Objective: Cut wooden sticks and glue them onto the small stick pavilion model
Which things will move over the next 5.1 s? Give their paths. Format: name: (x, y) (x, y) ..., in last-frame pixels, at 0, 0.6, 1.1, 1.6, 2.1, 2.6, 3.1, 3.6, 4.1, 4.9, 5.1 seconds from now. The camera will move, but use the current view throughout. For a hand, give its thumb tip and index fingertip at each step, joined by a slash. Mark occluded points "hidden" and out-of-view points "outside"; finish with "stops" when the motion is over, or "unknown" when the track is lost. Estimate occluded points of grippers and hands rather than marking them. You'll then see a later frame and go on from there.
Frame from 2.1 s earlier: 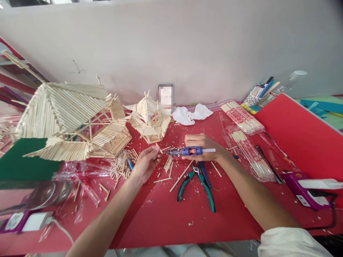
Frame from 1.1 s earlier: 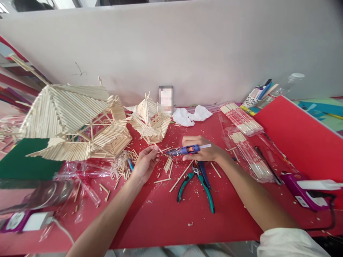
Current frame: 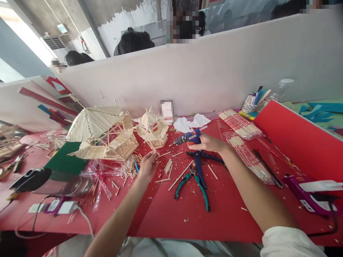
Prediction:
blue hot glue gun: (190, 136) (194, 129) (192, 132) stops
left hand: (158, 152)/(156, 153) (158, 146)/(155, 149) (159, 144)/(158, 147) (159, 144)/(157, 146) (160, 143)/(157, 146) (159, 142)/(157, 145) (159, 143)/(157, 146) (159, 142)/(157, 145) (159, 143)/(157, 146) (159, 142)/(156, 149) (158, 141)/(156, 150)
right hand: (188, 149)/(191, 147) (193, 136)/(194, 136) (196, 140)/(195, 138) (196, 139)/(197, 134) stops

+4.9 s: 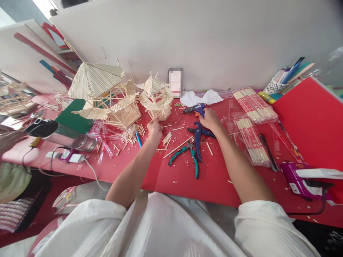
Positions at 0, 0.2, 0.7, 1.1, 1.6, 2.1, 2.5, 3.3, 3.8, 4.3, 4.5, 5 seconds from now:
short wooden stick: (158, 118) (158, 118) (157, 118) (157, 118) (157, 119) (157, 119) (157, 119) (157, 119) (157, 119) (157, 119) (157, 119) (153, 122)

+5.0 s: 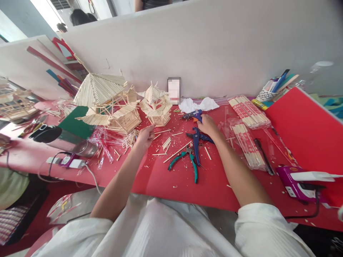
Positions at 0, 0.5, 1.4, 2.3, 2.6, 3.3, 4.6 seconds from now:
short wooden stick: (153, 127) (146, 133) (163, 131) (154, 123) (151, 122) (153, 124) (153, 124)
left hand: (158, 123)/(152, 127) (150, 133)/(149, 135) (161, 131)/(162, 132) (152, 123)/(153, 124) stops
right hand: (199, 121)/(200, 117) (203, 122)/(207, 119) (166, 133)/(166, 132) (160, 132)/(157, 120) (157, 135)/(154, 119) (157, 131)/(153, 115) (159, 133)/(156, 123)

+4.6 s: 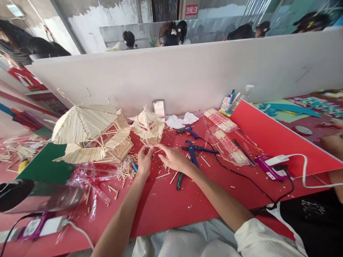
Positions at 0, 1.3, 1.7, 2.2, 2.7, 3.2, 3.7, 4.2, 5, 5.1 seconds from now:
dark blue cutting pliers: (191, 149) (191, 145) (169, 151) (167, 151) (166, 152) (166, 152) (167, 152) (173, 149) (169, 150) (169, 151)
short wooden stick: (152, 146) (158, 147) (159, 149) (159, 151) (159, 151) (160, 152) (160, 152) (159, 151) (154, 147) (154, 147)
left hand: (154, 146)/(153, 147) (161, 150)/(160, 150) (163, 150)/(162, 151) (165, 153)/(162, 153) (165, 153)/(161, 153) (165, 154)/(162, 155) (165, 153)/(162, 155) (161, 149)/(160, 152) (157, 146)/(156, 149) (157, 146)/(156, 149)
right hand: (160, 155)/(155, 145) (193, 150)/(194, 144) (175, 155)/(168, 149) (172, 155)/(164, 150) (171, 156)/(164, 151) (172, 156)/(165, 153) (172, 157)/(170, 153) (179, 153)/(175, 152) (174, 156)/(169, 153) (174, 156)/(169, 153)

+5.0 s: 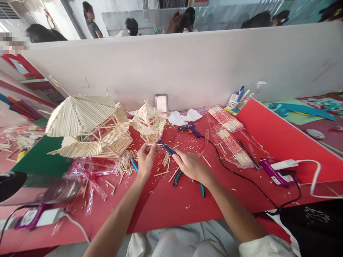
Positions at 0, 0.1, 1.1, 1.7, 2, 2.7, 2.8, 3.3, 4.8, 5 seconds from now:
dark blue cutting pliers: (169, 149) (169, 149) (169, 149) (168, 150) (168, 150) (167, 150) (167, 150) (167, 150) (187, 144) (186, 145)
right hand: (173, 155)/(169, 151) (173, 155)/(169, 151) (174, 154)/(173, 156) (173, 155)/(169, 152) (173, 155)/(169, 150) (173, 155)/(169, 151) (173, 155)/(169, 151) (173, 155)/(168, 150) (188, 149)/(192, 139) (181, 150)/(180, 140)

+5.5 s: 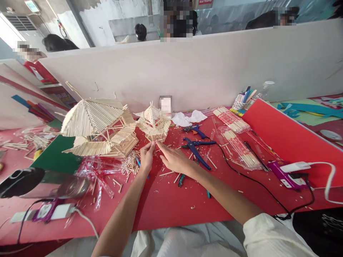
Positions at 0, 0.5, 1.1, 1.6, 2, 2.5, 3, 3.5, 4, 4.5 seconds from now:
short wooden stick: (154, 141) (153, 139) (153, 139) (153, 138) (153, 137) (153, 137) (154, 142) (163, 145) (165, 146) (166, 145)
left hand: (155, 142)/(158, 148) (153, 142)/(153, 140) (151, 143)/(151, 137) (153, 140)/(152, 137) (152, 139)/(152, 138) (152, 140)/(151, 137) (157, 144)/(157, 141) (161, 147)/(162, 146) stops
right hand: (162, 156)/(156, 138) (162, 152)/(157, 135) (161, 150)/(156, 134) (161, 149)/(156, 133) (161, 149)/(156, 132) (161, 150)/(156, 133) (163, 155)/(155, 138) (182, 150)/(183, 134) (193, 151)/(197, 140) (195, 146)/(191, 146)

